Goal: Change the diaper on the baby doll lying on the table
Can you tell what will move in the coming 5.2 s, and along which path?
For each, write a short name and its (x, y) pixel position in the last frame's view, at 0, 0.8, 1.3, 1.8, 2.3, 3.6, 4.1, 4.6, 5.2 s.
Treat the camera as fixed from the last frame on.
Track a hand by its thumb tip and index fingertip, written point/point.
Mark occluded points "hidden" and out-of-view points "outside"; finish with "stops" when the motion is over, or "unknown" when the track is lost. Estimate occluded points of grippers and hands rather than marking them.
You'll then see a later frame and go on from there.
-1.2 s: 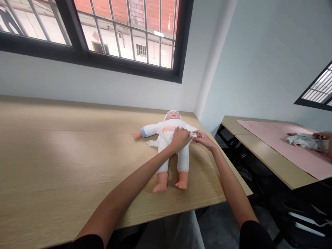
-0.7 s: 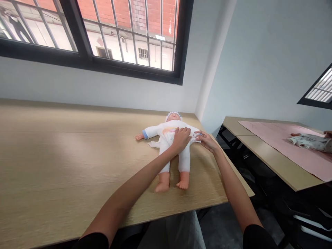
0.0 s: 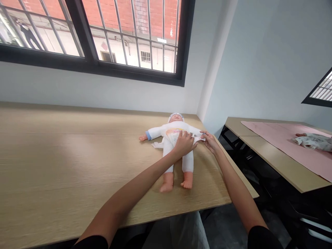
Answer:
right hand: (201, 136)/(201, 132) (192, 132)/(191, 128) (189, 132)/(186, 128) (188, 132)/(185, 128) (181, 127)/(182, 127) (183, 131)/(181, 129) (175, 138)/(177, 132) (174, 137)/(175, 131) (168, 136)/(170, 134)

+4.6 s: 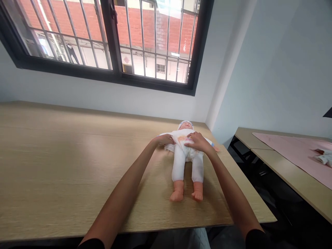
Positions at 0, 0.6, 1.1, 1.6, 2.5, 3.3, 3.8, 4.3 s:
left hand: (175, 144)/(175, 143) (179, 141)/(179, 140) (173, 149)/(173, 143) (171, 142)/(174, 138) (190, 139)/(184, 137) (187, 140)/(186, 139) (187, 139)/(187, 138) (195, 142)/(195, 142)
right hand: (184, 144)/(186, 138) (179, 143)/(180, 141) (180, 140)/(181, 141) (175, 146)/(173, 144) (182, 147)/(184, 140) (203, 133)/(199, 132) (198, 141)/(195, 141) (199, 141)/(197, 141)

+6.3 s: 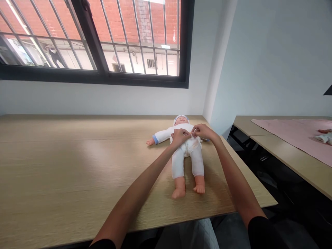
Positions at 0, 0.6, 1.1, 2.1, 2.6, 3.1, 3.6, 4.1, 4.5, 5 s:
right hand: (193, 134)/(192, 135) (192, 134)/(192, 135) (194, 135)/(192, 132) (196, 136)/(194, 133) (204, 130)/(203, 127) (197, 136)/(195, 135) (194, 138)/(193, 136) (209, 136)/(208, 133) (212, 140)/(210, 139) (212, 141)/(210, 139)

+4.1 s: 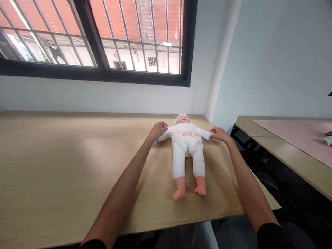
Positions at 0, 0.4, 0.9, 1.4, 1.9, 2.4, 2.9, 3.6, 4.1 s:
left hand: (166, 130)/(167, 128) (154, 143)/(155, 139) (153, 142)/(156, 141) (152, 141)/(155, 139) (149, 143)/(151, 141) (149, 143)/(151, 141) (156, 137)/(156, 135) (157, 139)/(157, 142) (158, 138)/(156, 142)
right hand: (210, 136)/(209, 134) (213, 140)/(211, 139) stops

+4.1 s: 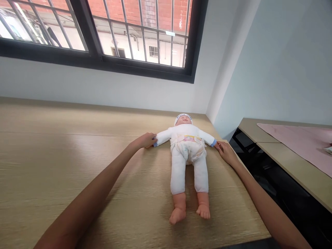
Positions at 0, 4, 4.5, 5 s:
baby doll in white outfit and blue hat: (186, 138) outside outside outside
white printed diaper: (188, 148) hidden outside outside
left hand: (156, 140)/(154, 144) (186, 199)/(200, 182) (216, 193)/(236, 195) (223, 197)/(234, 195)

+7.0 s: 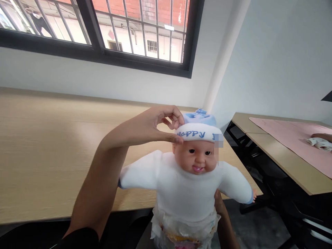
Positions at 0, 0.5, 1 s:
left hand: (186, 140)/(183, 132) (183, 139)/(181, 133) (207, 125)/(204, 117)

